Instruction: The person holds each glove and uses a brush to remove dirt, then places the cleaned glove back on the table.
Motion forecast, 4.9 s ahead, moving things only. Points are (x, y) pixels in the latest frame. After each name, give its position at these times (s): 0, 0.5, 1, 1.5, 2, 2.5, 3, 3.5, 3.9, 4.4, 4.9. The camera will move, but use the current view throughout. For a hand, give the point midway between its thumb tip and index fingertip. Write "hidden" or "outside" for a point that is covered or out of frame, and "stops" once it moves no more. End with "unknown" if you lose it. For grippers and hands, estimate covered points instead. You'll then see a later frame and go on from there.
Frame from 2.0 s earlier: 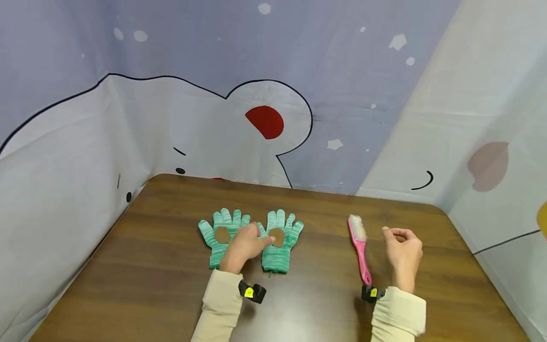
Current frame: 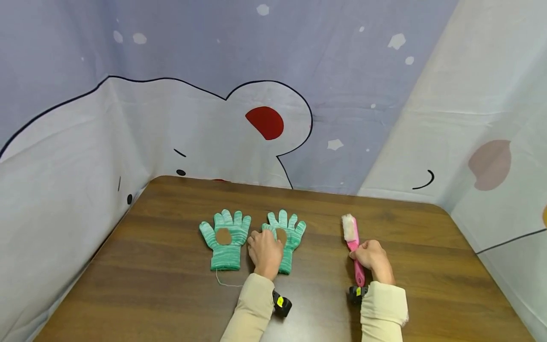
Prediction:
green knit glove with brown patch: (285, 242) (285, 242) (282, 234) (283, 229) (287, 224) (291, 222) (287, 222) (285, 224) (284, 224) (283, 218) (288, 220)
pink brush with white bristles: (354, 247) (354, 246) (354, 226) (371, 218) (355, 219) (319, 227) (310, 224) (310, 224) (312, 226) (325, 229) (325, 221)
left hand: (278, 242) (275, 238) (280, 226) (283, 217) (284, 215) (290, 215) (293, 214) (288, 218) (284, 216) stops
right hand: (353, 254) (354, 254) (352, 229) (373, 208) (347, 212) (313, 211) (302, 212) (307, 214) (307, 213) (320, 211) (325, 200)

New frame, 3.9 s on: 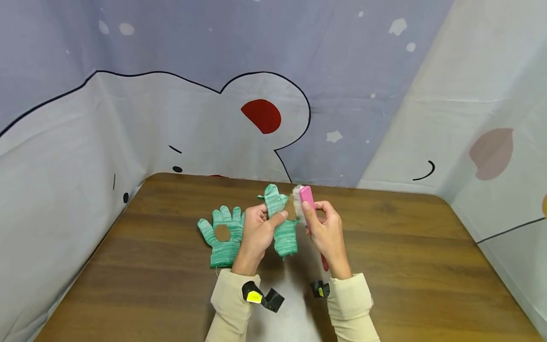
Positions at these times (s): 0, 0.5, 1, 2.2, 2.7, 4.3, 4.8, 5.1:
pink brush with white bristles: (312, 221) (325, 224) (325, 217) (303, 227) (303, 223) (313, 219) stops
right hand: (307, 208) (320, 206) (325, 195) (293, 207) (293, 206) (310, 205) stops

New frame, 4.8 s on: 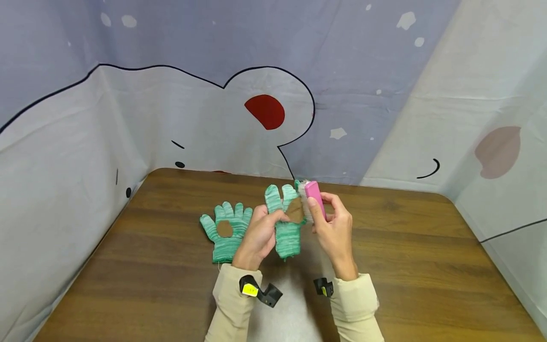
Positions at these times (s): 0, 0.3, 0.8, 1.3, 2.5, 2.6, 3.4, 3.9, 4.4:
pink brush with white bristles: (318, 216) (318, 216) (324, 216) (350, 216) (313, 220) (314, 220) (315, 217) (318, 216) (323, 213)
left hand: (285, 218) (288, 218) (289, 217) (283, 210) (289, 215) (290, 212) (290, 203) (289, 204) (286, 205)
right hand: (316, 202) (316, 203) (320, 199) (348, 201) (309, 202) (309, 202) (310, 200) (316, 202) (323, 199)

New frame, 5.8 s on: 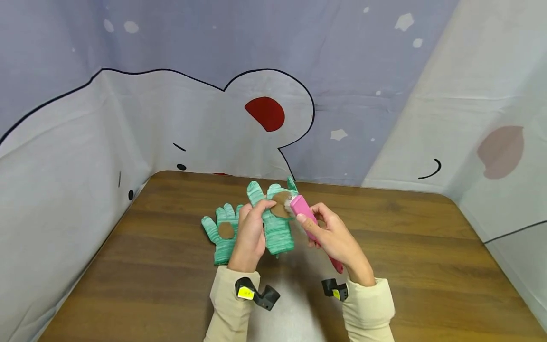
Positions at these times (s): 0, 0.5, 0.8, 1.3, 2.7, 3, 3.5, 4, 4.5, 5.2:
green knit glove with brown patch: (275, 215) (273, 213) (275, 213) (277, 213) (287, 220) (287, 221) (284, 222) (282, 223) (277, 222) (281, 218)
pink brush with white bristles: (314, 227) (317, 234) (324, 232) (330, 221) (339, 209) (332, 208) (315, 213) (314, 214) (310, 215) (328, 216)
left hand: (276, 200) (274, 199) (276, 200) (278, 199) (289, 208) (289, 211) (289, 208) (286, 208) (281, 209) (278, 205)
right hand: (301, 219) (303, 232) (307, 227) (322, 212) (335, 197) (326, 197) (311, 204) (310, 204) (307, 207) (325, 202)

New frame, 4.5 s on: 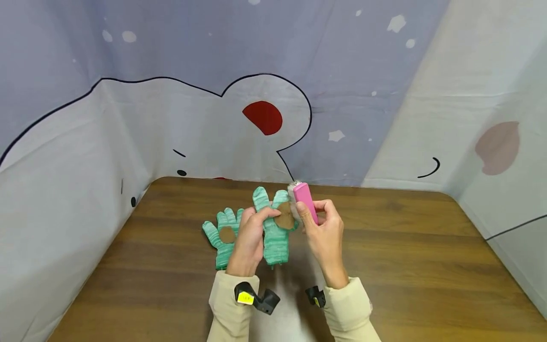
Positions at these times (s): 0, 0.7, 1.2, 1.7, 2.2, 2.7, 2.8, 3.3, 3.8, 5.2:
pink brush with white bristles: (310, 217) (327, 216) (315, 221) (312, 218) (322, 225) (331, 222) (323, 223) (308, 223) (311, 220) (318, 219)
right hand: (306, 209) (324, 203) (312, 207) (306, 209) (320, 207) (328, 205) (320, 206) (299, 212) (305, 210) (310, 208)

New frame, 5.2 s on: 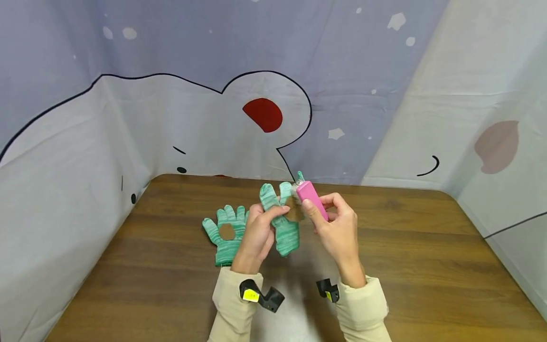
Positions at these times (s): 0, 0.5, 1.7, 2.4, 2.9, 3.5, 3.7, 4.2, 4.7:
pink brush with white bristles: (318, 215) (324, 213) (314, 218) (318, 214) (331, 216) (309, 219) (305, 220) (309, 216) (310, 218)
right hand: (310, 204) (317, 202) (308, 205) (315, 203) (327, 200) (303, 206) (298, 207) (304, 206) (304, 205)

